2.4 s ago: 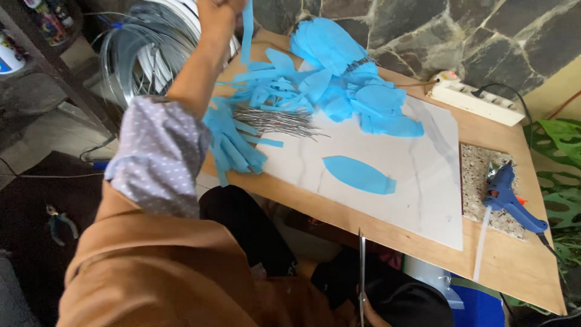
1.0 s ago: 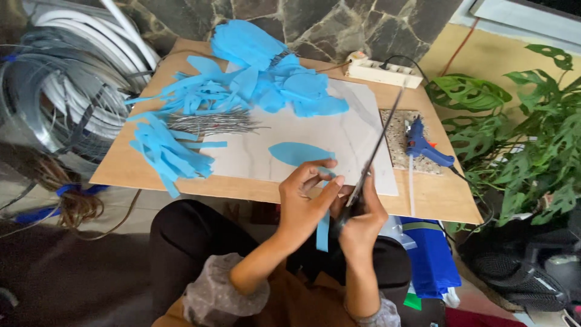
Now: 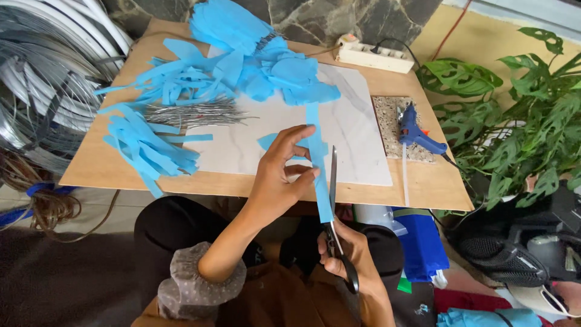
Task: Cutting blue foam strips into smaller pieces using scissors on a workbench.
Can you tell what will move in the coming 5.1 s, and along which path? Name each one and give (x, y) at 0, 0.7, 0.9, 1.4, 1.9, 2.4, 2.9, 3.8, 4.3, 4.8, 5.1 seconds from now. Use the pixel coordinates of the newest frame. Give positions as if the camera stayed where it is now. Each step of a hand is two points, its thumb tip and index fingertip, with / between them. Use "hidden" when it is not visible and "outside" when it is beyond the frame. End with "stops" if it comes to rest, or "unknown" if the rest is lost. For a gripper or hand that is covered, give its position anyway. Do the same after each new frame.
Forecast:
blue foam strip: (318, 163) (321, 172) (323, 175) (326, 182) (327, 188) (326, 192) (331, 206) (334, 216) (334, 218) (335, 226) (333, 227)
left hand: (315, 170)/(314, 132) (317, 186)/(319, 138) (319, 186)/(320, 138) (323, 193)/(324, 146) (325, 199)/(325, 150) (321, 181)/(315, 168) (326, 191)/(328, 176) (330, 204)/(334, 185) (331, 205)/(335, 186) (333, 215)/(337, 194) (333, 216)/(338, 196)
right hand: (329, 263)/(314, 216) (329, 267)/(320, 213) (328, 268)/(322, 215) (333, 270)/(324, 214) (329, 269)/(328, 217) (331, 276)/(326, 222) (335, 275)/(321, 237) (337, 271)/(326, 220) (333, 278)/(331, 219) (335, 275)/(329, 221) (338, 274)/(325, 229)

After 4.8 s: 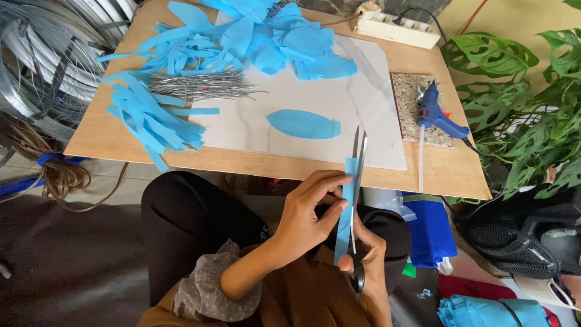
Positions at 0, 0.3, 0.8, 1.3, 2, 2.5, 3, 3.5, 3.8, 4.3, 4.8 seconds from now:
black-handled scissors: (353, 216) (352, 215) (354, 216) (354, 216) (354, 217) (351, 224) (334, 223) stops
blue foam strip: (346, 213) (344, 213) (343, 219) (344, 220) (344, 220) (310, 205) (323, 215) (323, 212) (322, 212) (322, 211) (302, 215)
left hand: (344, 200)/(351, 179) (344, 202)/(351, 181) (341, 206)/(351, 183) (341, 207)/(353, 184) (339, 213)/(351, 189) (317, 196)/(319, 187) (326, 207)/(329, 200) (324, 207)/(326, 200) (323, 208)/(325, 201) (322, 207)/(325, 201) (314, 203)/(321, 199)
right hand: (344, 263)/(339, 206) (347, 263)/(334, 214) (350, 263)/(334, 223) (345, 262)/(340, 208) (347, 261)/(340, 206) (347, 273)/(342, 208) (330, 268)/(317, 216) (325, 267)/(315, 217) (324, 266)/(315, 215) (324, 268)/(316, 220) (325, 272)/(321, 218)

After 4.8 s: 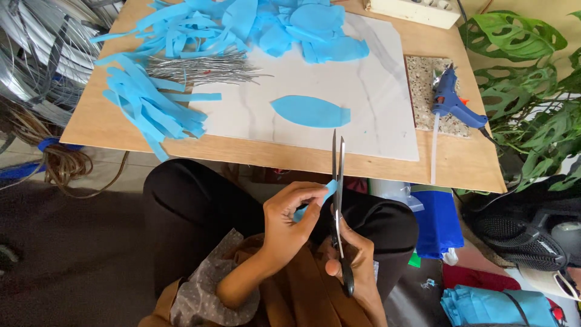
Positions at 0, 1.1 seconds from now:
blue foam strip: (307, 209) (286, 182)
left hand: (320, 197)/(327, 193) (298, 179)/(299, 163)
right hand: (331, 268)/(327, 211) (321, 276)/(327, 220)

